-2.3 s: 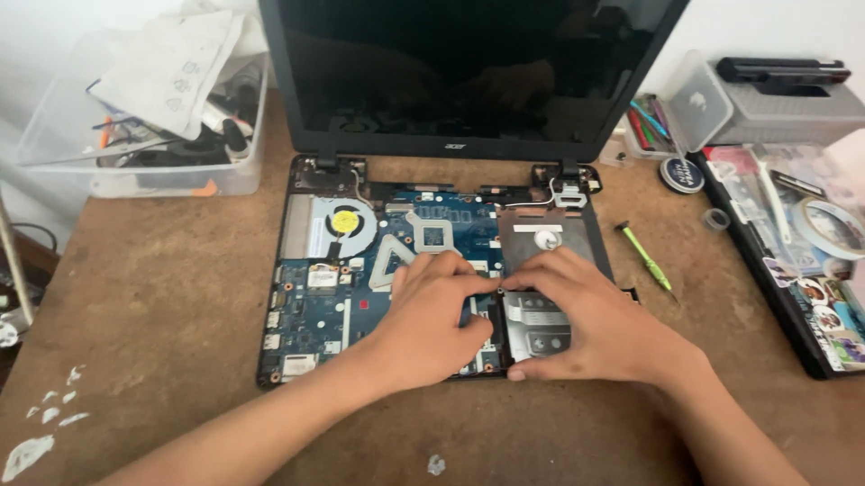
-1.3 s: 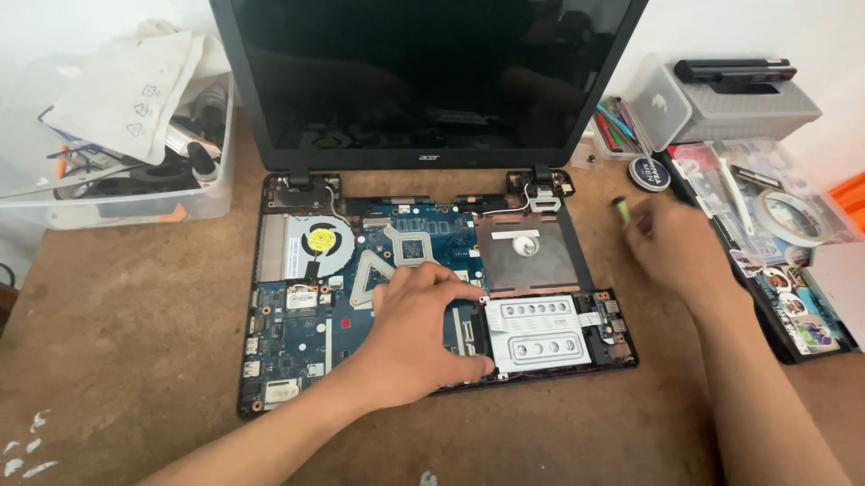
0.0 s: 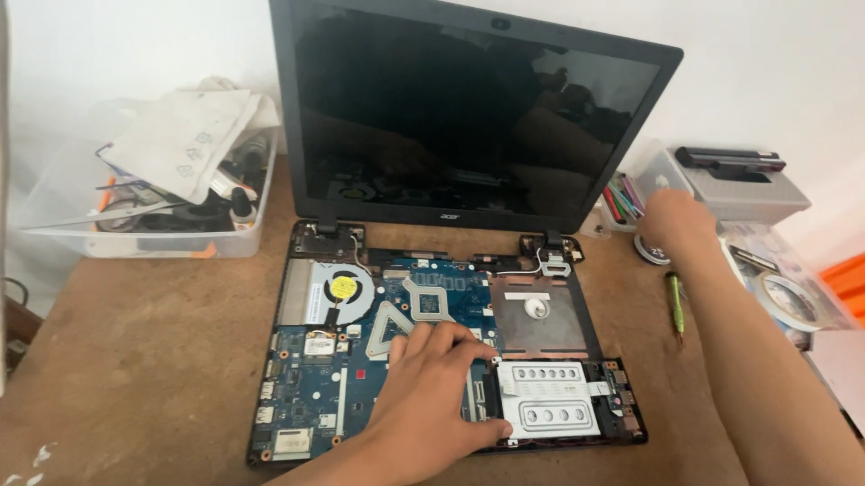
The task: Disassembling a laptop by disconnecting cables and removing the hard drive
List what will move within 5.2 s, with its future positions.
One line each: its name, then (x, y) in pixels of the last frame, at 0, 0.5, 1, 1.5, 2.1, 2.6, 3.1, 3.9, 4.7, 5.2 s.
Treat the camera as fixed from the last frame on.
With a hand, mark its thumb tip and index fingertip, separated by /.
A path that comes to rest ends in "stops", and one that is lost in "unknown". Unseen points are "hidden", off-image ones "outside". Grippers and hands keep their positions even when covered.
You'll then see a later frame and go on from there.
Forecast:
thin metal pry tool: hidden (661, 231) (645, 371) (646, 391) (658, 420) hidden hidden hidden (599, 451) (598, 450)
right hand: (662, 225)/(662, 223) (667, 231)/(655, 244) (628, 374)/(630, 387) (652, 378)/(615, 389) (638, 426)/(648, 433) (633, 427)/(656, 434) (625, 424)/(654, 438) (643, 429)/(641, 438) (626, 471)/(628, 469) outside/(630, 458)

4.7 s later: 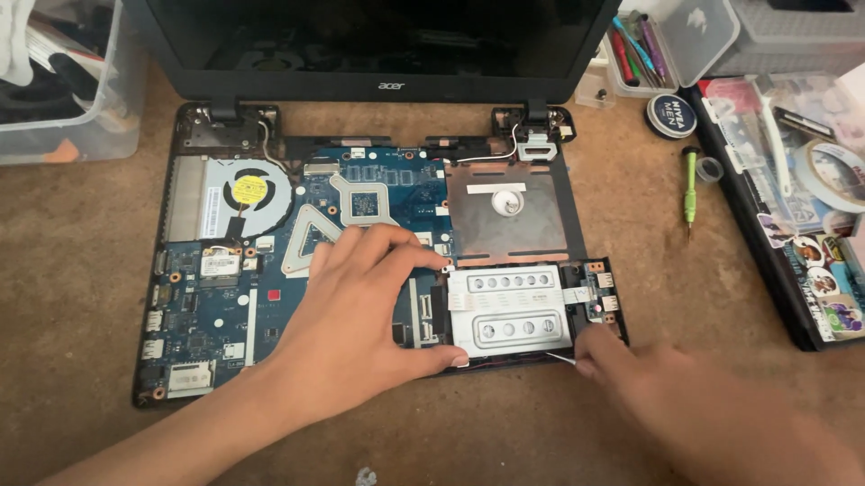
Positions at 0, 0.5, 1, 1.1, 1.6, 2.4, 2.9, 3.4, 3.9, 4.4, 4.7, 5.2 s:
hard drive in silver caddy: (508, 309) (508, 309) (507, 310) (508, 310) (508, 309) (511, 308) (513, 309) (516, 303) (530, 277) (540, 277) (541, 304) (516, 310)
thin metal pry tool: (570, 360) (570, 358) (573, 363) (573, 363) (572, 362) (574, 354) (644, 332) (592, 344) (659, 303) (675, 305) (653, 331) (653, 274)
left hand: (462, 361)/(442, 266) (459, 350)/(446, 267) (460, 366)/(442, 266) (460, 366)/(440, 267) (463, 370)/(441, 262) (464, 370)/(443, 261) (467, 371)/(444, 262) (474, 353)/(443, 262) (474, 352)/(438, 264) (469, 341)/(467, 259) (479, 301)/(488, 284) (449, 294)/(443, 315)
right hand: (598, 382)/(601, 378) (649, 413)/(605, 367) (580, 405)/(603, 392) (587, 399)/(601, 389) (584, 396)/(600, 369) (594, 378)/(605, 379) (614, 375)/(618, 323) (584, 348)/(585, 321) (621, 302)/(628, 282) (614, 310)/(627, 285) (596, 324)/(609, 306) (613, 325)/(608, 257)

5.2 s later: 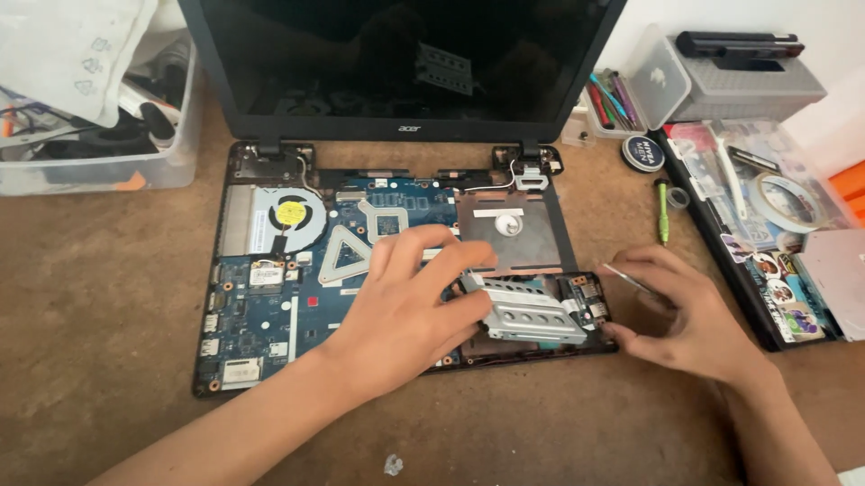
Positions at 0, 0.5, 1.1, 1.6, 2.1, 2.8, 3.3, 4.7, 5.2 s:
hard drive in silver caddy: (526, 311) (524, 310) (523, 313) (525, 315) (523, 316) (530, 313) (532, 314) (432, 278) (460, 301)
thin metal pry tool: (638, 285) (624, 286) (621, 284) (624, 288) (624, 283) (629, 272) (631, 269) hidden hidden
small USB board with ribbon cable: (589, 298) (592, 300) (593, 301) (595, 301) (593, 301) (599, 302) (604, 301) (539, 229) (529, 224)
left hand: (468, 300)/(466, 315) (438, 294)/(461, 313) (472, 306)/(478, 345) (481, 311)/(480, 349) (478, 306)/(475, 342) (483, 303)/(479, 337) (481, 301)/(479, 333) (361, 296)/(346, 334) (434, 359)/(402, 378)
right hand: (607, 331)/(599, 271) (597, 332)/(592, 278) (595, 333)/(589, 279) (598, 334)/(600, 287) (601, 329)/(592, 277) (605, 288)/(595, 273) (611, 289)/(598, 272) (505, 257)/(513, 257) (504, 262)/(506, 245)

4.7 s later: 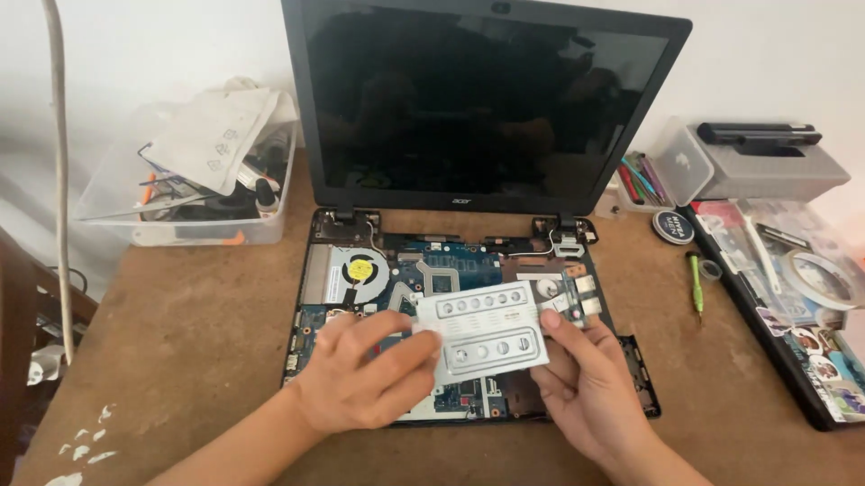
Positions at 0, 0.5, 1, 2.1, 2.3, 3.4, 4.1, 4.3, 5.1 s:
hard drive in silver caddy: (484, 331) (508, 353) (536, 368) (499, 400) (512, 402) (493, 420) (503, 426) (499, 423) (487, 385)
thin metal pry tool: hidden hidden hidden (641, 280) (630, 287) (635, 297) stops
small USB board with ribbon cable: (581, 293) (572, 288) (583, 277) (488, 305) (502, 314) (498, 325) (519, 319) (523, 341) (601, 384)
left hand: (429, 342)/(415, 374) (490, 401)/(462, 416) (506, 462)/(496, 319) (491, 387)/(495, 372) (495, 397)/(504, 369) (500, 386)/(465, 389) (514, 439)/(508, 401) (506, 462)/(539, 377) (517, 430)/(509, 322)
right hand: (546, 316)/(554, 316) (545, 320)/(546, 305) (572, 319)/(555, 295) (639, 291)/(643, 280) (643, 286)/(653, 275) (510, 353)/(508, 376) (542, 365)/(530, 379) (554, 387)/(536, 390) (550, 406)/(546, 386)

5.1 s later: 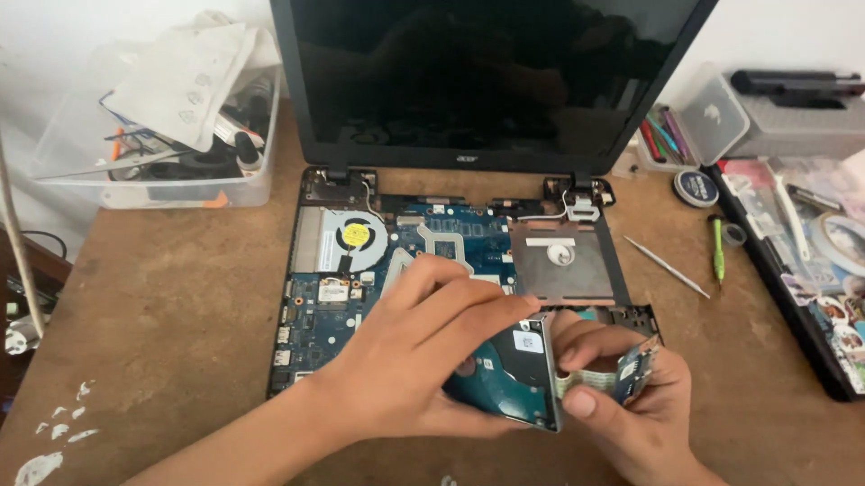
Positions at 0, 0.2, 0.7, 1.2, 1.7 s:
hard drive in silver caddy: (503, 371) (502, 378) (498, 366) (494, 359) (465, 350)
small USB board with ribbon cable: (632, 370) (627, 370) (602, 339) (596, 333) (558, 323)
left hand: (536, 421)/(529, 302) (531, 422)/(533, 304) (524, 422)/(526, 292) (520, 417)/(520, 289) (474, 413)/(480, 284)
right hand: (573, 394)/(567, 369) (569, 401)/(567, 379) (578, 377)/(576, 372) (572, 362)/(584, 369) (542, 352)/(537, 295)

